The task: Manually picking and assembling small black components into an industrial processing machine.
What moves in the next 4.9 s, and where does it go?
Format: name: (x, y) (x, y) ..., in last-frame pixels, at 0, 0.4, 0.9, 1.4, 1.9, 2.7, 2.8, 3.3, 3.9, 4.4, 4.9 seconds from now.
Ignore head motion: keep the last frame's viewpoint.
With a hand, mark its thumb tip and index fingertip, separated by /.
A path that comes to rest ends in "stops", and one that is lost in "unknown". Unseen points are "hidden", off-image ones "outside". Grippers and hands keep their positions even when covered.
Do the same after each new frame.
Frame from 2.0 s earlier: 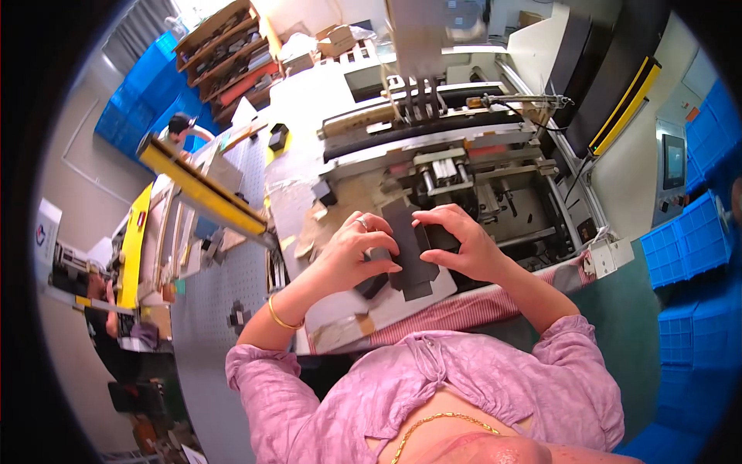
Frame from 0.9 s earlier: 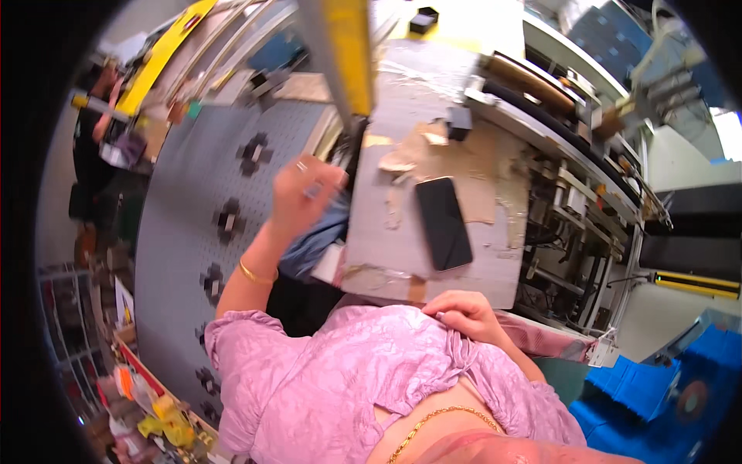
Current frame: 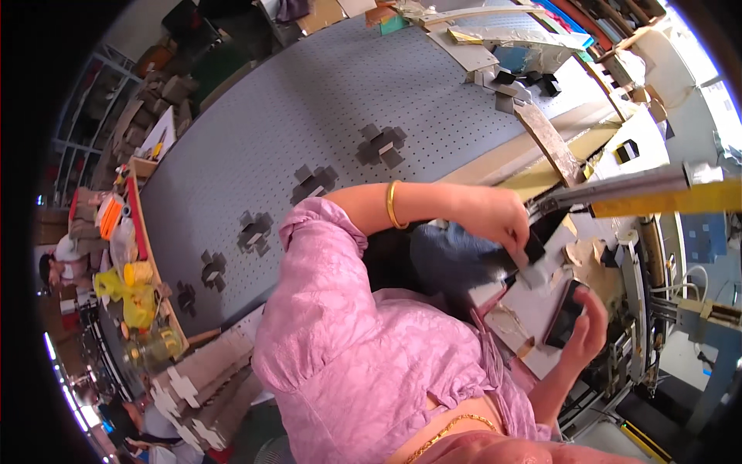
black cardboard box blank: (527, 262) (560, 410) (606, 370) (664, 329) (693, 321) hidden hidden hidden hidden hidden hidden
black cardboard box blank: (380, 145) (380, 145) (380, 145) hidden hidden (450, 132) (472, 146) (542, 380) (593, 378) (652, 340) (693, 314)
left hand: (513, 250)/(517, 247) (552, 391)/(555, 387) (589, 362)/(610, 358) (662, 315)/(680, 303) (675, 325)/(699, 314) (445, 129)/(445, 129) (462, 145)/(463, 144) (530, 357)/(536, 354) (578, 368)/(597, 360) (649, 328)/(666, 315) (679, 322)/(698, 313)
right hand: (572, 317)/(576, 297) (559, 393)/(568, 370) (592, 373)/(615, 361) (665, 336)/(675, 323) (695, 347)/(701, 338) (485, 309)/(480, 297) (487, 306)/(485, 293) (545, 370)/(557, 348) (587, 381)/(607, 370) (651, 345)/(666, 335) (692, 341)/(700, 331)

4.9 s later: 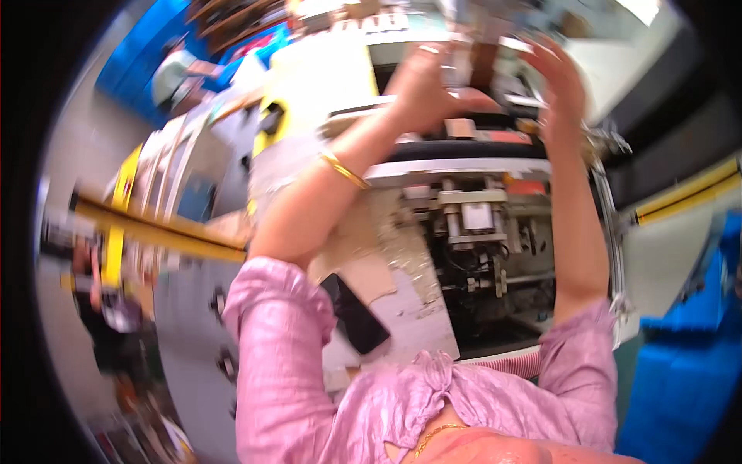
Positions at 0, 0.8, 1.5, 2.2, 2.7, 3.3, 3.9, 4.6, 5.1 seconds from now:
black cardboard box blank: (219, 304) (231, 276) (234, 371) (433, 327) (486, 128) hidden hidden hidden hidden
black cardboard box blank: (227, 364) (227, 364) (227, 364) (227, 364) (227, 364) (227, 364) (227, 364) (247, 326) (395, 368)
left hand: (482, 104)/(478, 55) (240, 273)/(236, 270) (227, 364)/(225, 358) (407, 334)/(416, 317) (459, 125)/(450, 84) (363, 262)/(342, 257) (248, 325)/(248, 323) (225, 338)/(226, 332) (377, 393)/(377, 385)
right hand: (536, 76)/(528, 51) (272, 351)/(261, 342) (320, 383)/(305, 370) (447, 329)/(446, 290) (498, 124)/(496, 93) (443, 282)/(433, 283) (261, 358)/(250, 350) (312, 365)/(289, 355) (409, 368)/(396, 342)

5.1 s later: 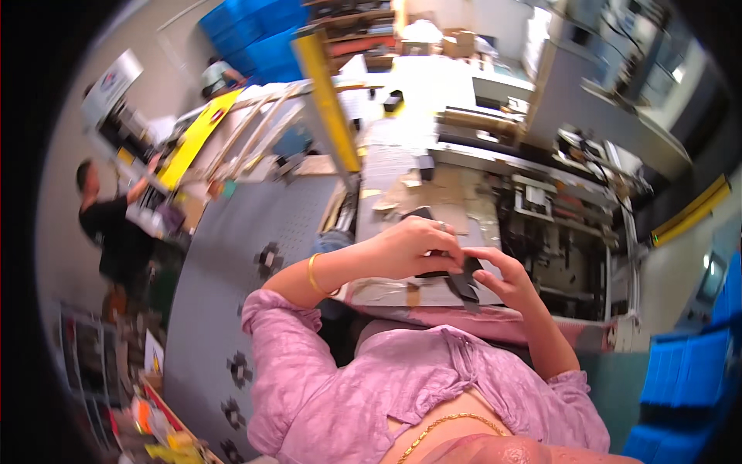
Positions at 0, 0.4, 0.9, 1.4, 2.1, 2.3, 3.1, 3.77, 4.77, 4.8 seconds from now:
black cardboard box blank: (459, 276) (497, 218) (551, 104) hidden hidden hidden hidden hidden hidden hidden
black cardboard box blank: (269, 259) (269, 259) (269, 259) (269, 259) (269, 259) (284, 224) (415, 276) (539, 178) hidden hidden
left hand: (453, 270)/(454, 264) (487, 232)/(499, 211) (538, 108)/(539, 81) (460, 191)/(462, 174) (299, 230)/(295, 226) (302, 222)/(302, 221) (429, 273)/(427, 263) (499, 211)/(511, 184) (320, 210)/(318, 216) (308, 219)/(306, 222)
right hand: (472, 277)/(467, 250) (508, 234)/(520, 199) (555, 111)/(559, 96) (497, 228)/(486, 229) (325, 259)/(317, 250) (334, 265)/(330, 257) (448, 282)/(441, 256) (531, 208)/(540, 175) (426, 285)/(417, 285) (416, 285)/(408, 285)

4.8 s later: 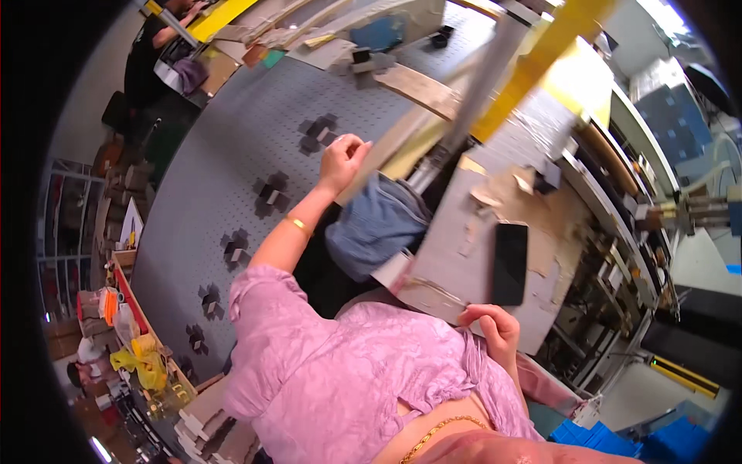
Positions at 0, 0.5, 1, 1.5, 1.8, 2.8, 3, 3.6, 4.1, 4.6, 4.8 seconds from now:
black cardboard box blank: (318, 133) (344, 135) (388, 327) (575, 384) (625, 333) hidden hidden hidden hidden hidden hidden
black cardboard box blank: (270, 195) (270, 195) (270, 195) (270, 195) (270, 195) (270, 195) (270, 195) (341, 140) (401, 352) (543, 376) (576, 351)
left hand: (370, 149)/(365, 151) (349, 138)/(349, 137) (398, 288)/(401, 272) (535, 343)/(548, 334) (569, 306)/(595, 296) (605, 277)/(621, 270) (472, 204)/(467, 211) (342, 143)/(344, 143) (389, 315)/(398, 312) (510, 353)/(529, 332) (535, 324)/(567, 309)
right hand: (479, 315)/(470, 308) (378, 273)/(374, 261) (437, 292)/(437, 261) (555, 351)/(579, 326) (588, 321)/(619, 301) (609, 289)/(604, 279) (513, 323)/(503, 316) (377, 292)/(374, 277) (438, 326)/(433, 297) (530, 356)/(554, 329) (555, 339)/(585, 313)

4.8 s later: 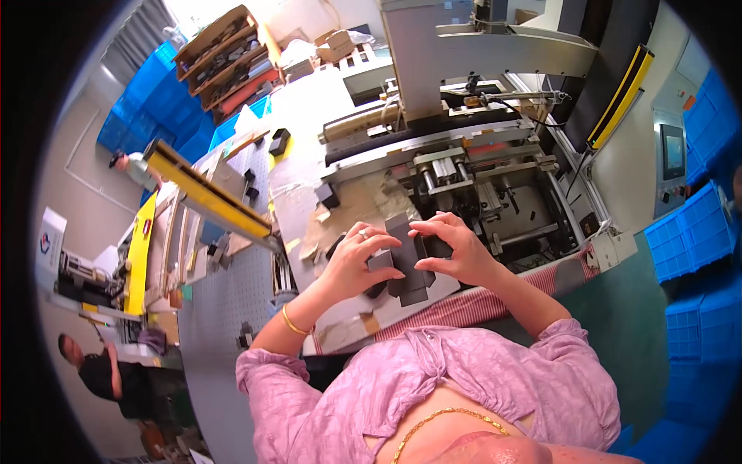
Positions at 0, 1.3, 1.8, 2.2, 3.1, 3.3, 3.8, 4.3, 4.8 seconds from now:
black cardboard box blank: (246, 336) (246, 336) (256, 304) (244, 321) (409, 236) (417, 205) (420, 65) hidden hidden
black cardboard box blank: (248, 353) (248, 353) (248, 353) (248, 353) (248, 353) (248, 353) (248, 353) (248, 353) (253, 311)
left hand: (396, 276)/(398, 242) (280, 275)/(281, 273) (260, 303)/(254, 300) (241, 323)/(244, 320) (400, 255)/(400, 228) (404, 225)/(404, 194) (411, 76)/(400, 50) (328, 271)/(328, 264) (260, 309)/(255, 307)
right hand: (420, 267)/(413, 227) (385, 304)/(376, 306) (296, 357)/(292, 353) (280, 319)/(267, 312) (420, 243)/(415, 207) (430, 212)/(425, 174) (430, 71)/(427, 49) (397, 292)/(388, 291) (307, 357)/(303, 352)

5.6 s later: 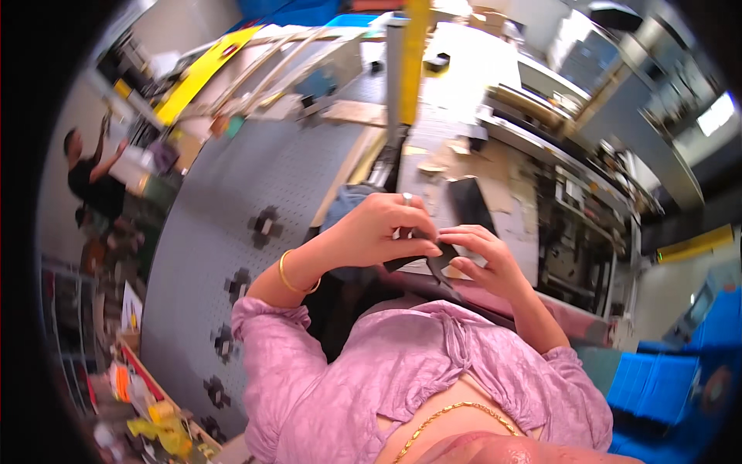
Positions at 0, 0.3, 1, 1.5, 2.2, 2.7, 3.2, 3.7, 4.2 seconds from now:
black cardboard box blank: (429, 255) (509, 260) (586, 159) (605, 105) hidden hidden hidden hidden hidden
black cardboard box blank: (265, 226) (265, 226) (265, 226) (265, 226) (265, 226) (327, 190) (469, 300) (543, 232) (615, 131)
left hand: (430, 253)/(431, 239) (496, 267)/(502, 255) (571, 152)/(581, 128) (594, 116)/(600, 89) (297, 194)/(290, 185) (342, 196)/(344, 194) (472, 294)/(471, 282) (526, 239)/(541, 218) (585, 124)/(587, 99)
right hand: (452, 265)/(446, 238) (518, 267)/(521, 236) (592, 164)/(598, 144) (624, 120)/(625, 109) (406, 246)/(398, 243) (400, 199)/(394, 185) (498, 285)/(485, 260) (543, 244)/(556, 215) (602, 133)/(603, 121)

